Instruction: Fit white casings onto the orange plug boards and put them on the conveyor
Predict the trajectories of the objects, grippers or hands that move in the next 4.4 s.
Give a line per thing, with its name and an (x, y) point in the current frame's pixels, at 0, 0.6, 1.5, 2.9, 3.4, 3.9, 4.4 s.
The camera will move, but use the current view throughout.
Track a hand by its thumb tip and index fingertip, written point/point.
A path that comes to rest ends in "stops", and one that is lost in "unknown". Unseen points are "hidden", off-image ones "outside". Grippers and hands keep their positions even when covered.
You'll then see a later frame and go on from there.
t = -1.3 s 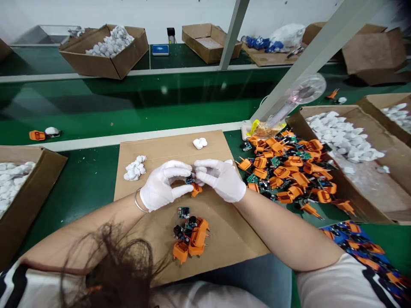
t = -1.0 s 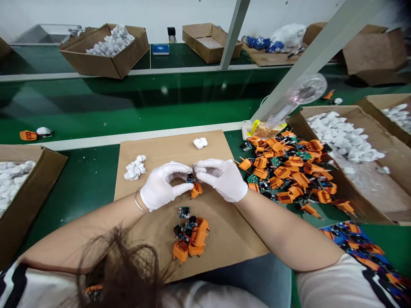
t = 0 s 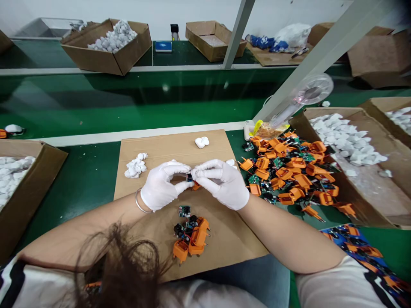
orange plug with circuit board: (195, 184) (199, 193) (198, 197) hidden (205, 186) (207, 189) (207, 190)
left hand: (194, 182)/(190, 173) (193, 187)/(196, 180) (200, 196)/(201, 175) (198, 195)/(215, 185) (196, 193)/(204, 189) (194, 198)/(214, 202) (197, 195)/(216, 195)
right hand: (194, 180)/(194, 179) (194, 186)/(188, 178) (196, 193)/(190, 181) (197, 199)/(196, 188) (192, 209)/(191, 193) (197, 217)/(196, 199) (190, 215)/(199, 199)

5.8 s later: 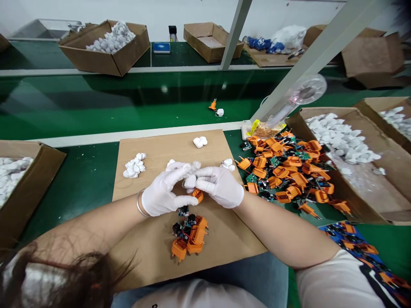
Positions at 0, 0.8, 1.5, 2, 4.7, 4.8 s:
orange plug with circuit board: (197, 195) (199, 196) (200, 200) (201, 196) (203, 182) (204, 182)
left hand: (197, 199)/(196, 163) (197, 184)/(201, 166) (194, 187)/(198, 171) (196, 188)/(194, 176) (199, 191)/(200, 183) (198, 194)/(200, 181)
right hand: (192, 186)/(184, 182) (188, 178)/(194, 191) (187, 191)/(191, 191) (189, 185)/(187, 181) (189, 200)/(192, 187) (190, 198)/(192, 186)

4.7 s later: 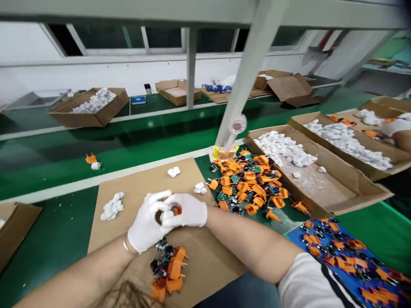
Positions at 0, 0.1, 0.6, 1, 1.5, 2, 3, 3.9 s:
orange plug with circuit board: (176, 210) (178, 210) (175, 214) (176, 215) (176, 212) (174, 218) (179, 223) (171, 225)
white casing: (167, 216) (169, 215) (167, 219) (168, 213) (168, 207) (166, 207) (168, 207) (162, 210)
left hand: (174, 219)/(173, 211) (174, 223)/(173, 209) (179, 226)/(176, 219) (178, 223)/(178, 219) (172, 212)/(170, 198) (171, 210)/(169, 194) (175, 218)/(170, 194) (166, 218)/(164, 202)
right hand: (163, 230)/(166, 216) (163, 229)/(166, 216) (165, 233)/(169, 220) (160, 233)/(172, 223) (165, 202)/(167, 201) (160, 208)/(164, 206) unknown

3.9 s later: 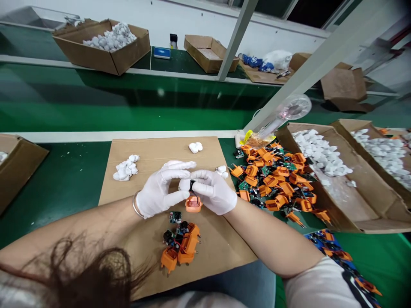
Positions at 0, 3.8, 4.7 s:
orange plug with circuit board: (193, 203) outside outside
white casing: (185, 185) (6, 112) (6, 112)
right hand: (193, 185)/(189, 180) (184, 184)/(189, 175) (212, 154)/(219, 146)

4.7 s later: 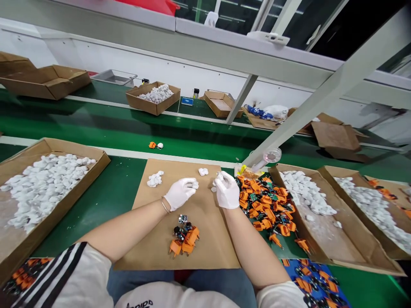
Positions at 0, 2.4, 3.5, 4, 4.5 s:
orange plug with circuit board: (191, 234) (191, 232) (188, 196) stops
left hand: (197, 190)/(197, 183) (179, 216)/(187, 218) (188, 191)/(191, 180) (188, 197)/(192, 183) (191, 193)/(191, 181)
right hand: (215, 177)/(220, 173) (206, 183)/(209, 179) (201, 190)/(205, 185) (200, 188)/(204, 183) (207, 184)/(203, 182)

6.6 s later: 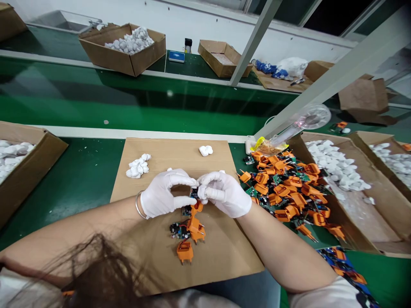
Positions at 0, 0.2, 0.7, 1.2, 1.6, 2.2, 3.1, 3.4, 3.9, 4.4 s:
orange plug with circuit board: (197, 204) (197, 204) (197, 206) (197, 211) (199, 210) (202, 209) (202, 214) stops
white casing: (202, 192) (202, 190) (202, 192) (204, 198) (200, 199) (194, 201) (198, 203) (198, 201) (188, 197) (189, 202)
left hand: (197, 198)/(197, 185) (196, 197)/(198, 184) (198, 198)/(198, 187) (200, 200)/(204, 191) (206, 211)/(214, 193) (203, 208)/(206, 192) (207, 216)/(207, 189) (204, 206)/(209, 186) (202, 203)/(202, 181) (204, 206)/(203, 192)
right hand: (203, 192)/(204, 186) (204, 190)/(202, 184) (202, 194)/(196, 181) (201, 201)/(195, 185) (193, 209)/(196, 188) (212, 184)/(213, 166) (199, 210)/(199, 203) (198, 212)/(201, 206) (202, 202)/(194, 188) (195, 208)/(195, 199)

